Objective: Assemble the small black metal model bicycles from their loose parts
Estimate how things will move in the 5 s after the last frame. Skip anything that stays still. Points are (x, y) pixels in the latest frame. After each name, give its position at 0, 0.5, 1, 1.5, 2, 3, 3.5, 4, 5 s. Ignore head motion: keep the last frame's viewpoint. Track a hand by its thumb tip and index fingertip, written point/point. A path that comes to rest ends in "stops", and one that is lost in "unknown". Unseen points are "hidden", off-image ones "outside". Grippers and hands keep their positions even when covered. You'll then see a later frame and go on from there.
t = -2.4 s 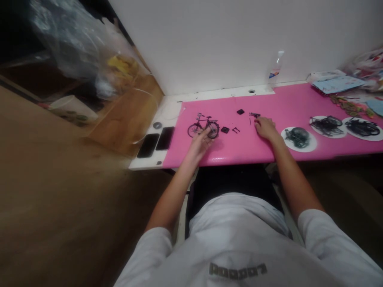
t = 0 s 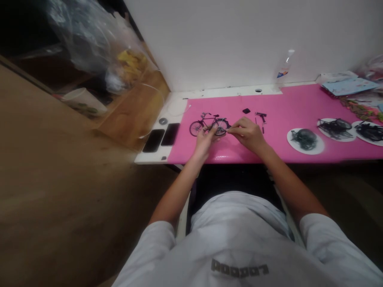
small black kickstand: (227, 131) (224, 133) (224, 131) (224, 131) (223, 131) (220, 135) (217, 135) hidden hidden
left hand: (219, 124)/(214, 125) (218, 123)/(213, 124) (217, 123)/(212, 123) (216, 122)/(211, 122) (218, 125)/(210, 122) (221, 128)/(211, 125) (217, 128)/(210, 126) (219, 132)/(212, 130) (223, 134)/(215, 132)
right hand: (228, 131)/(226, 134) (227, 132)/(224, 136) (227, 131)/(223, 133) (225, 131)/(224, 132) (225, 132)/(223, 132) (221, 137)/(221, 137) (240, 122)/(239, 126) (246, 128)/(242, 126) (248, 125)/(246, 125)

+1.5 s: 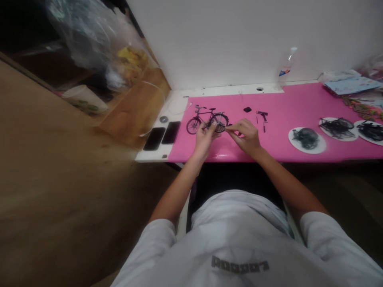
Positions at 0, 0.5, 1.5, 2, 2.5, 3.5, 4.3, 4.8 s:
black model bicycle: (207, 121) (206, 121) (205, 123) (204, 124) (207, 127) (210, 128) stops
small black kickstand: (225, 129) (224, 130) (221, 134) (218, 133) hidden hidden hidden hidden
left hand: (218, 120)/(212, 120) (219, 123)/(211, 120) (222, 127)/(212, 123) (218, 126)/(211, 125) (220, 131)/(213, 129) (224, 133)/(216, 130) stops
right hand: (227, 130)/(225, 131) (226, 131)/(224, 131) (222, 136)/(222, 135) (241, 121)/(240, 124) (247, 126)/(243, 125) (249, 123)/(247, 123) (250, 124)/(249, 121) (246, 128)/(242, 130)

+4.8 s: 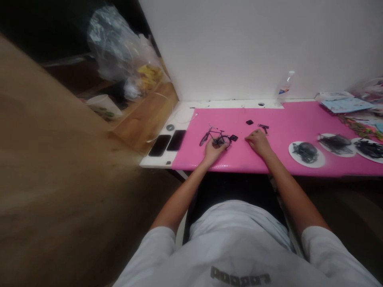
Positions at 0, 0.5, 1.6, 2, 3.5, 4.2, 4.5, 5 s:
right hand: (247, 139)/(244, 141) (250, 137)/(246, 133) (235, 140)/(235, 138) (235, 140)/(234, 140) (234, 141)/(234, 141) (235, 142)/(234, 142) (235, 143)/(234, 142) (233, 143)/(231, 141)

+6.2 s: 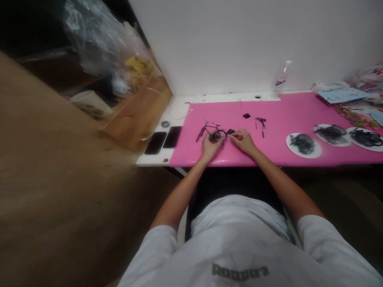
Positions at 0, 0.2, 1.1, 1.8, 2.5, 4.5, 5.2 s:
black model bicycle: (212, 133) (210, 132) (215, 133) (215, 133) (213, 133) (211, 132) (203, 124)
left hand: (224, 137)/(218, 134) (223, 137)/(216, 134) (226, 140)/(220, 135) (227, 140)/(221, 135) (225, 139)/(218, 135) (223, 136)/(216, 133) (216, 128)/(208, 124)
right hand: (230, 136)/(229, 137) (229, 138)/(228, 140) (228, 139)/(228, 140) (229, 139)/(229, 140) (241, 133)/(238, 124) (240, 124)/(240, 125) (239, 120)/(238, 121)

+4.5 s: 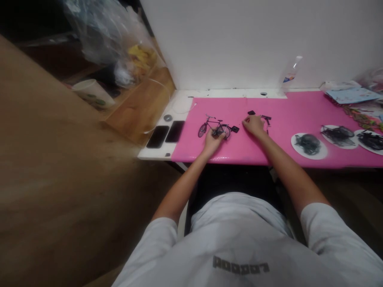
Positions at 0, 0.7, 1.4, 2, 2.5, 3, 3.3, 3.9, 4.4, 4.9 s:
black model bicycle: (215, 128) (208, 119) (216, 122) stops
small black kickstand: hidden (221, 130) (232, 136) (233, 138) stops
left hand: (226, 133)/(219, 130) (221, 124)/(212, 120) (233, 129)/(221, 121) (236, 131)/(223, 123) (235, 131)/(221, 127) unknown
right hand: (245, 121)/(245, 122) (245, 117)/(243, 119) (235, 124)/(234, 125) (235, 128)/(234, 126) (232, 131)/(233, 129) (237, 128)/(235, 131) (237, 128)/(235, 131) (235, 130)/(234, 129) stops

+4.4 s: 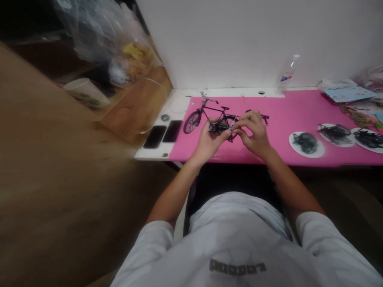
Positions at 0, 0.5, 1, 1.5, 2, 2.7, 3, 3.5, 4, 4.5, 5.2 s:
small black kickstand: (231, 140) (230, 140) (229, 139) (229, 139) (228, 138) (221, 133) (222, 134) (224, 134) (226, 137) stops
small screwdriver: hidden hidden hidden hidden hidden (266, 132) (264, 130) (239, 124) (236, 129) stops
left hand: (233, 131)/(220, 123) (233, 131)/(220, 123) (232, 130)/(220, 124) (231, 130)/(221, 125) (230, 130)/(218, 125) (223, 125)/(212, 121) (223, 126)/(213, 122) (225, 127)/(214, 123) (227, 131)/(219, 127) stops
right hand: (232, 130)/(231, 129) (230, 130)/(232, 129) (231, 130)/(229, 129) (230, 130)/(230, 130) (234, 125)/(233, 125) (266, 131)/(268, 132) (268, 130)/(266, 130) (238, 123)/(238, 123) (235, 128)/(231, 131) stops

